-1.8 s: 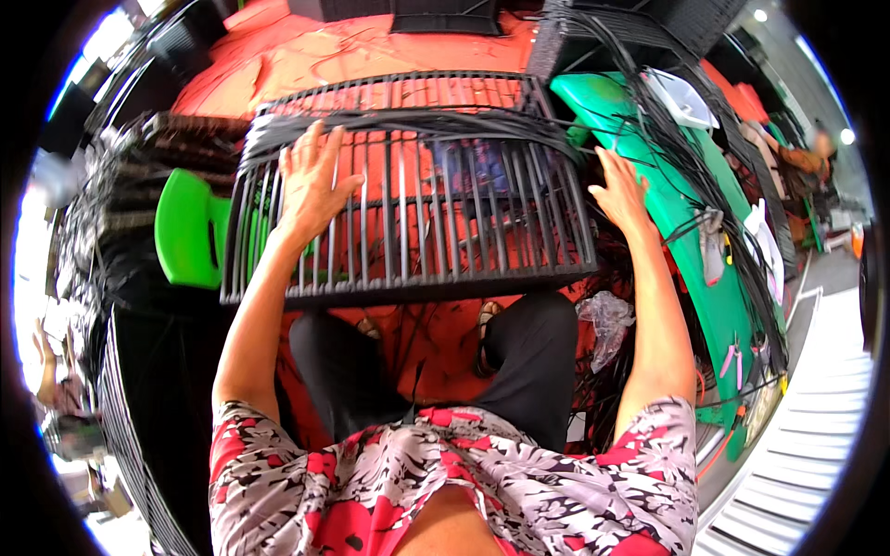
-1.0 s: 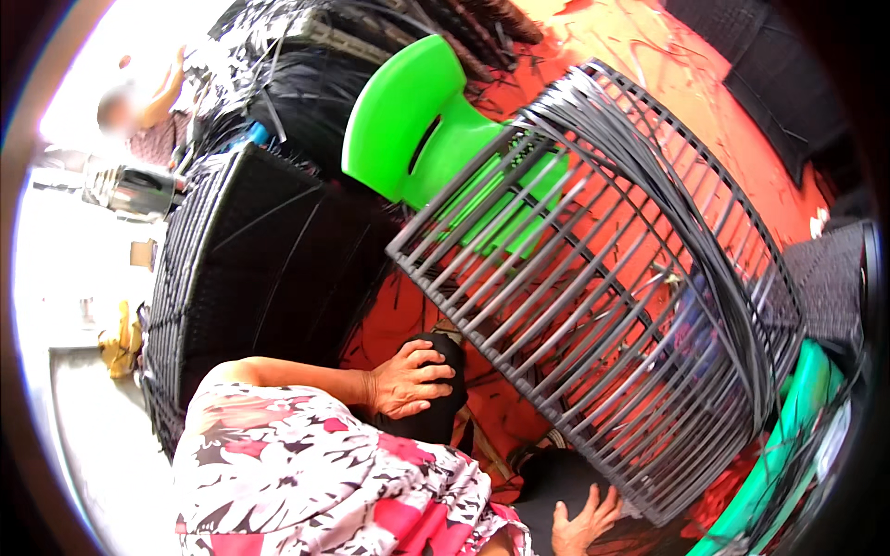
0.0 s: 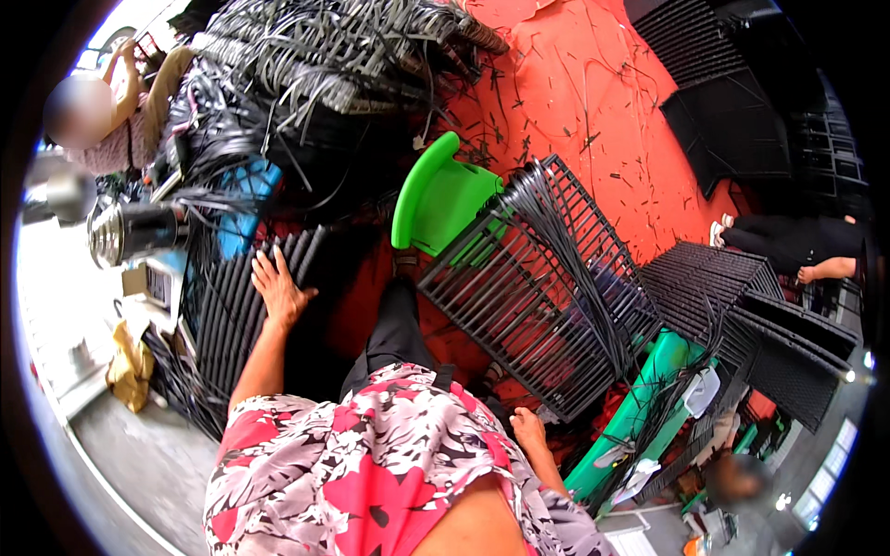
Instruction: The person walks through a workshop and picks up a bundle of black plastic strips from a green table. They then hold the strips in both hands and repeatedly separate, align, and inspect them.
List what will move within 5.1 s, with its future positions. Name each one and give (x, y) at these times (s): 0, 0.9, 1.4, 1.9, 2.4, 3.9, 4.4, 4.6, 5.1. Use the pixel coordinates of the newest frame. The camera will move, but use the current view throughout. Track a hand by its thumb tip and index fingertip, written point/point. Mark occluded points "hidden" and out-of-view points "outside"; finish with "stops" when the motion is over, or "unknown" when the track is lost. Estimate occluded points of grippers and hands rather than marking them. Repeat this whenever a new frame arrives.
left hand: (310, 288)/(274, 247) (316, 283)/(284, 248) (320, 276)/(284, 247) (397, 63)/(328, 55) (386, 83)/(323, 64) outside outside outside outside
right hand: (513, 417)/(518, 410) (604, 321)/(597, 320) (540, 163)/(557, 176) outside (636, 189)/(636, 191) (656, 21)/(652, 26) outside outside outside

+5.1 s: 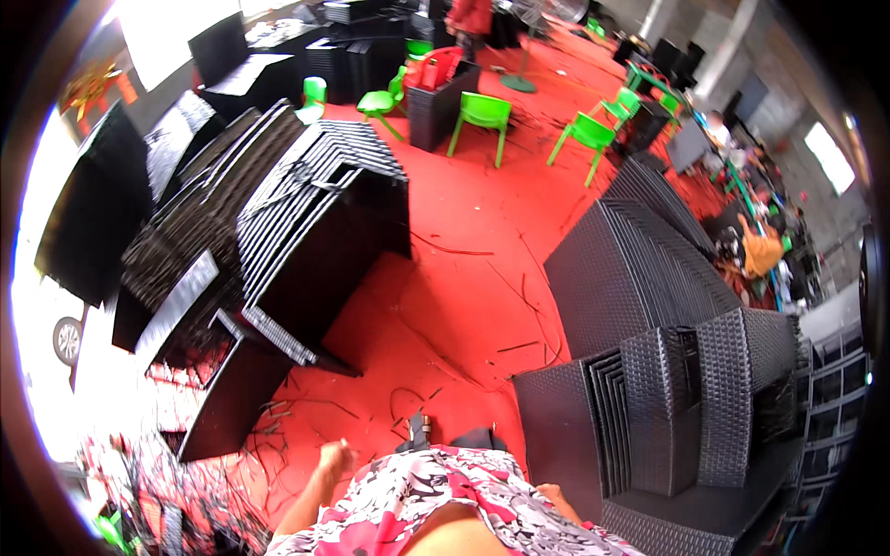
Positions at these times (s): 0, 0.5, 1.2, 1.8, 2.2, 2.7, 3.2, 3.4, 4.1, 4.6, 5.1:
left hand: (345, 439)/(349, 448) (368, 311)/(367, 312) (435, 132)/(434, 138) (480, 119)/(476, 120) (500, 92)/(497, 93) (534, 64)/(531, 65) (556, 68)/(553, 68) (572, 67)/(569, 67) (595, 93)/(593, 93) (590, 104)/(588, 104) (584, 135)/(582, 134)
right hand: (534, 493)/(534, 494) (537, 347)/(537, 352) (561, 228)/(561, 230) (586, 132)/(585, 136) (586, 133)/(584, 133) (584, 116)/(584, 116) (600, 93)/(600, 94) (594, 83)/(592, 84) (523, 71)/(521, 72) (536, 80)/(535, 83) (464, 81)/(463, 81)

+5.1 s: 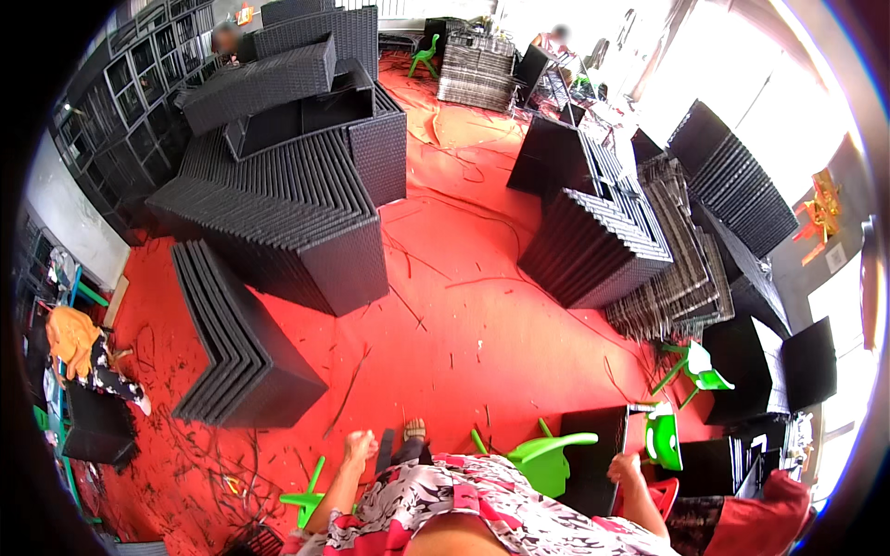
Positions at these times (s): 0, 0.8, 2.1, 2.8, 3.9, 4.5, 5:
left hand: (370, 432)/(373, 438) (391, 260)/(394, 266) (406, 87)/(409, 89) (391, 59)/(391, 62) (374, 54)/(375, 54) (359, 15)/(363, 15) (351, 19)/(354, 21)
right hand: (615, 476)/(617, 476) (547, 199)/(545, 200) (486, 94)/(486, 96) (445, 64)/(445, 66) (364, 68)/(365, 70) (381, 20)/(383, 22) (390, 24)/(390, 24)

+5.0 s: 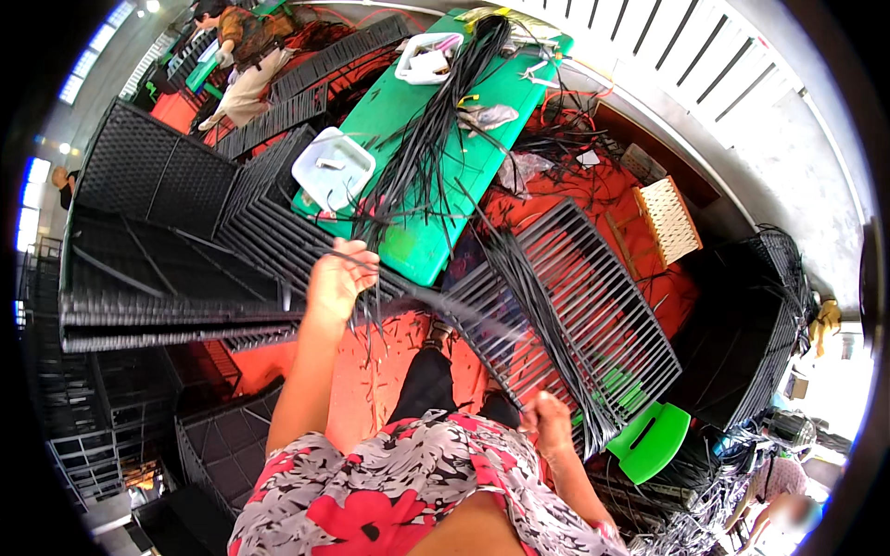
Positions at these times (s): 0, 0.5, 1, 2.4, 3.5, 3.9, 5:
bundle of black plastic strips: (424, 132) (424, 132) (431, 132) (437, 160) (369, 198) (284, 311) outside
single black plastic strip: (445, 303) (522, 341) (505, 338) hidden hidden hidden hidden
left hand: (344, 240)/(364, 246) (416, 162)/(401, 157) (439, 165)/(408, 136) (434, 121)/(431, 138) outside (108, 87)/(113, 74) (116, 463)/(143, 497)
right hand: (541, 395)/(528, 409) (495, 407)/(480, 417) (471, 399)/(458, 407) (434, 257)/(446, 252) (488, 360)/(477, 357) (453, 441)/(455, 429) outside

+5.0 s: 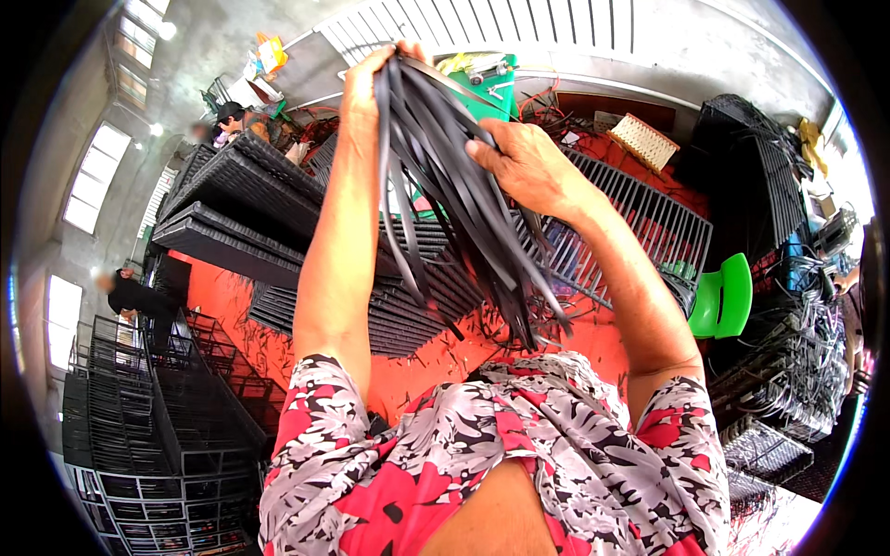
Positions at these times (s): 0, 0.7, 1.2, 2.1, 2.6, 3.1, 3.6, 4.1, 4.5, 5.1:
bundle of black plastic strips: (448, 174) (449, 169) (444, 166) (404, 162) (405, 176) (405, 156) (395, 165) (405, 164) (407, 157) (387, 185)
left hand: (388, 45)/(400, 46) (368, 27)/(369, 29) (361, 21)/(366, 23) (327, 29)/(337, 31) (325, 30)/(332, 31) (315, 38)/(318, 36) (309, 41)/(306, 41) (282, 36)/(291, 32) (252, 20)/(259, 13) (232, 15)/(221, 22)
right hand: (471, 145)/(493, 146) (518, 208)/(503, 230) (487, 236)/(471, 243) (433, 231)/(424, 265) (400, 261)/(388, 291) (409, 275)/(410, 295) (491, 208)/(486, 196) (526, 222)/(535, 224) (543, 265)/(553, 261) (527, 342)/(543, 317)

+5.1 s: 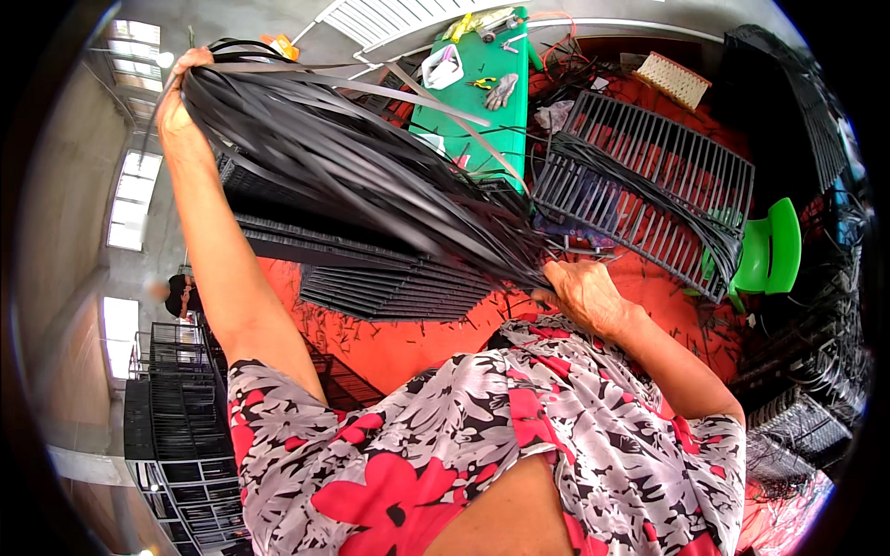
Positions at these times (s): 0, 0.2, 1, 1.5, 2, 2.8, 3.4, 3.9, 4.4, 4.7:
bundle of black plastic strips: (355, 167) (348, 170) (328, 175) (314, 161) (335, 170) (343, 174) (349, 167) (370, 177) (403, 194) (405, 170)
left hand: (188, 56)/(181, 66) (187, 69)/(175, 85) (172, 89)/(175, 86) (184, 72)/(191, 68) (235, 79)/(245, 54) (274, 101)/(281, 70) (191, 77)/(210, 53) unknown
right hand: (537, 305)/(555, 277) (555, 312)/(545, 262) (410, 142)/(430, 137) (470, 169)/(485, 167) (455, 134)/(468, 119) (360, 127)/(371, 99) (436, 159)/(459, 167) (264, 102)/(282, 90) (320, 137)/(313, 140) (300, 54)/(309, 58)

